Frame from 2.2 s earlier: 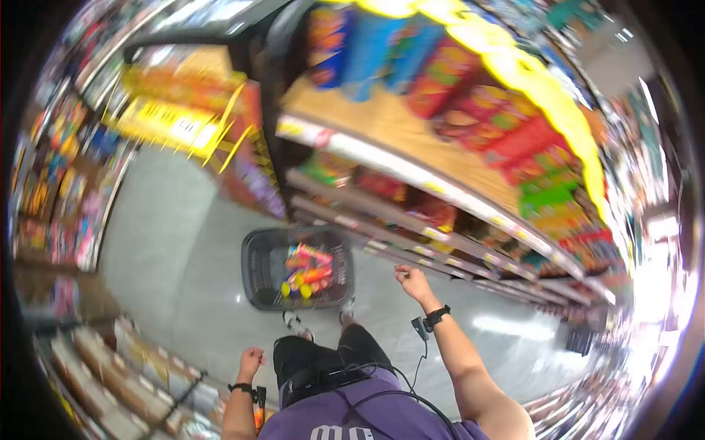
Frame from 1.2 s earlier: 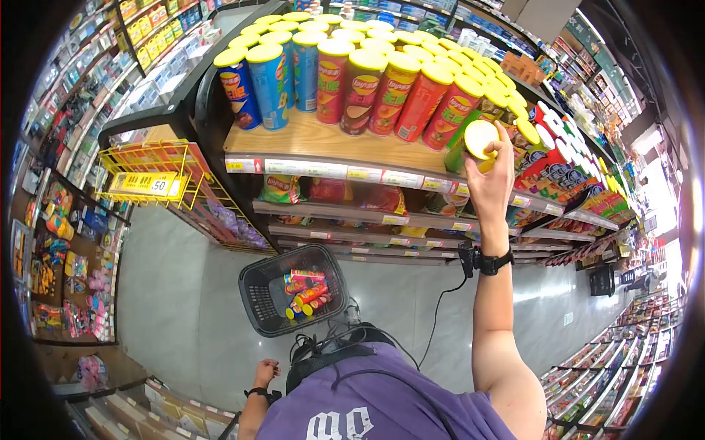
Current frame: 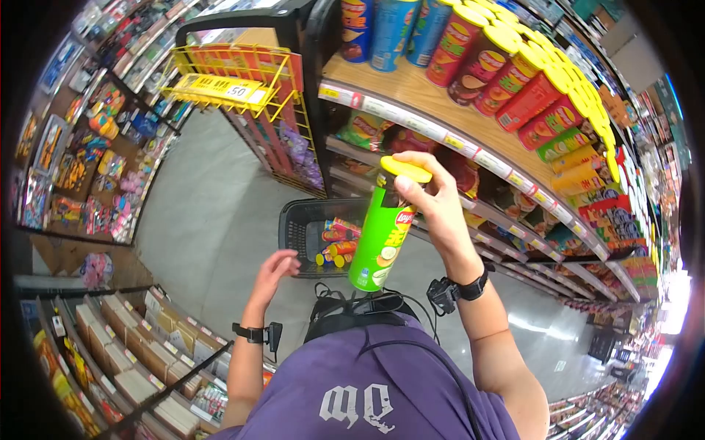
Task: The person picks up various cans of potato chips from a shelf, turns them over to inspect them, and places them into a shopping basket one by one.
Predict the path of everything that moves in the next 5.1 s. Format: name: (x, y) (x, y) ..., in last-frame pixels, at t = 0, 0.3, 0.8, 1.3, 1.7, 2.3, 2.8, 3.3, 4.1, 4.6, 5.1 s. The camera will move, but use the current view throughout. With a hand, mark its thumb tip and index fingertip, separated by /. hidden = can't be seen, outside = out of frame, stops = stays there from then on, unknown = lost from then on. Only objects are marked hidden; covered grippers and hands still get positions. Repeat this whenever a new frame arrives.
green Lay's chip can: (386, 225) (362, 235) (361, 240) (335, 244) (331, 232) (353, 256) (365, 259) (350, 251) (338, 291) (368, 246) (355, 249)
left hand: (290, 262)/(296, 255) (365, 275)/(351, 229) (357, 258)/(383, 248) (294, 250)/(345, 254) (301, 300)/(300, 235) (320, 340)/(314, 273) (331, 339)/(331, 272) (308, 305)/(311, 250) (319, 305)/(329, 271) (284, 270)/(286, 265) (273, 301)/(274, 301)
right hand: (395, 182)/(397, 162) (372, 208)/(377, 168) (400, 271)/(386, 228) (339, 288)/(357, 238) (317, 308)/(347, 245) (366, 304)/(325, 278) (379, 311)/(346, 270) (372, 326)/(356, 258) (366, 293)/(372, 244) (372, 245)/(381, 240) (352, 264)/(353, 258)

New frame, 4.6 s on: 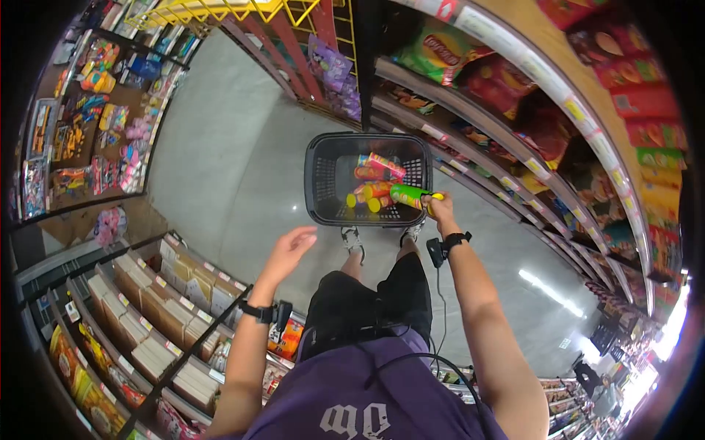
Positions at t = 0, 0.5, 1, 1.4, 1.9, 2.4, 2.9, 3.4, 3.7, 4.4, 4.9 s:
green Lay's chip can: (413, 197) (392, 193) stops
yellow Lay's chip can: (661, 198) (661, 198) (661, 198) (661, 198) (673, 212) hidden (436, 229) (321, 257) (316, 254) (309, 267) (334, 265)
left hand: (314, 241)/(316, 231) (298, 270)/(300, 268) (322, 221)/(330, 219) (364, 191)/(371, 191) unknown
right hand: (422, 199)/(431, 193) (391, 214)/(393, 207) (459, 211)/(461, 202) (650, 245)/(653, 238) unknown

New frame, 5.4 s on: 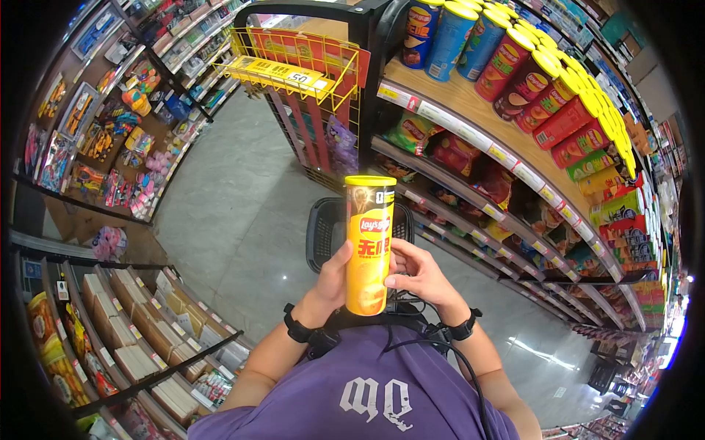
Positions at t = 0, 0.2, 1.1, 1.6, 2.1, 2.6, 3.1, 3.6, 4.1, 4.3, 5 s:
yellow Lay's chip can: (368, 245) (378, 228) (418, 225) (392, 258) (379, 264) stops
red chip can with white lid: (627, 227) (627, 227) (627, 227) (627, 227) (627, 227) (627, 227) (627, 227) (627, 227) (626, 233) (633, 251) (371, 265)
left hand: (340, 240)/(384, 241) (353, 235)/(382, 220) (386, 272)/(390, 247) (334, 288)/(337, 284) (325, 292)/(328, 290) (320, 275)/(325, 276) (388, 236)/(395, 238) (448, 255)/(451, 254) (446, 265)/(449, 264) (437, 263)/(440, 262) (377, 297)/(362, 249)
right hand: (384, 282)/(379, 240) (410, 254)/(404, 219) (426, 221)/(415, 219) (392, 248)/(388, 254) (382, 257)/(379, 261) (397, 266)/(393, 267) (527, 262)/(527, 257) (640, 244)/(652, 242) (638, 238)/(647, 246) (644, 259)/(657, 265) (372, 273)/(381, 231)

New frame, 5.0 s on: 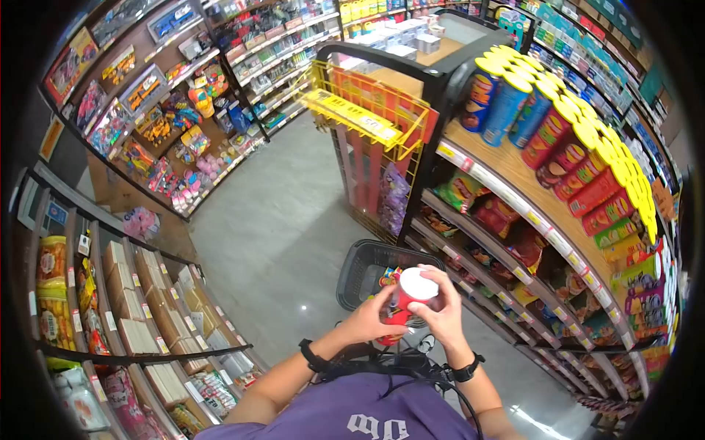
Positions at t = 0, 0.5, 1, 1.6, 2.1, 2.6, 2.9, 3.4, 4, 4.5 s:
red chip can with white lid: (405, 305) (344, 319) (351, 378) (389, 419) (442, 434) (478, 422) (484, 413) (453, 437) (446, 437) (474, 430)
black shopping basket: (386, 280) (386, 280) (389, 285) (428, 299) (468, 336) (491, 348) stops
left hand: (407, 332)/(402, 288) (353, 331)/(334, 309) (368, 375)/(342, 369) (405, 422)/(384, 414) (458, 437)/(438, 431) (498, 426)/(480, 416) (508, 425)/(489, 411) outside/(458, 439) outside (501, 439)/(481, 432)
right hand: (410, 308)/(425, 273) (436, 311)/(439, 312) (429, 303)/(437, 304) (456, 331)/(460, 333) (494, 364)/(498, 367) (516, 374)/(517, 369) (591, 364)/(585, 363) unknown

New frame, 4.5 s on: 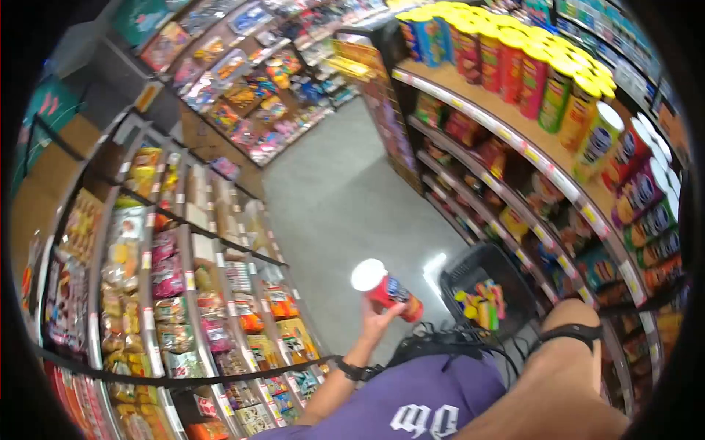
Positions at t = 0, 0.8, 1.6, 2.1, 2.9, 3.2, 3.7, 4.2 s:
red chip can with white lid: (388, 291) (423, 285) (521, 284) (541, 283) (529, 278) (516, 305) (491, 304) (488, 300)
left hand: (404, 305)/(382, 277) (436, 303)/(411, 271) (497, 303)/(486, 265) (508, 303)/(500, 262) (488, 295)/(489, 280) (463, 307)/(463, 301) (443, 328)/(444, 325) (445, 313)/(447, 309)

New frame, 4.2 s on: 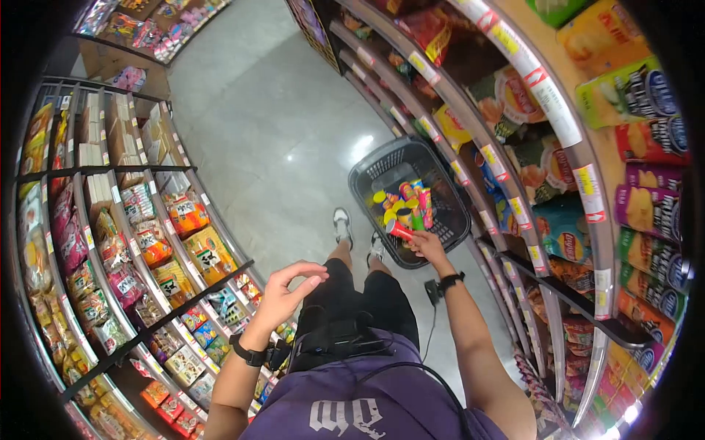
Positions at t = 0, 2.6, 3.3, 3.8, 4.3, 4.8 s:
red chip can with white lid: (402, 232) (397, 263) (397, 263) hidden hidden hidden
purple chip can with white lid: (652, 211) (652, 211) (652, 211) (652, 211) (650, 198) (597, 280)

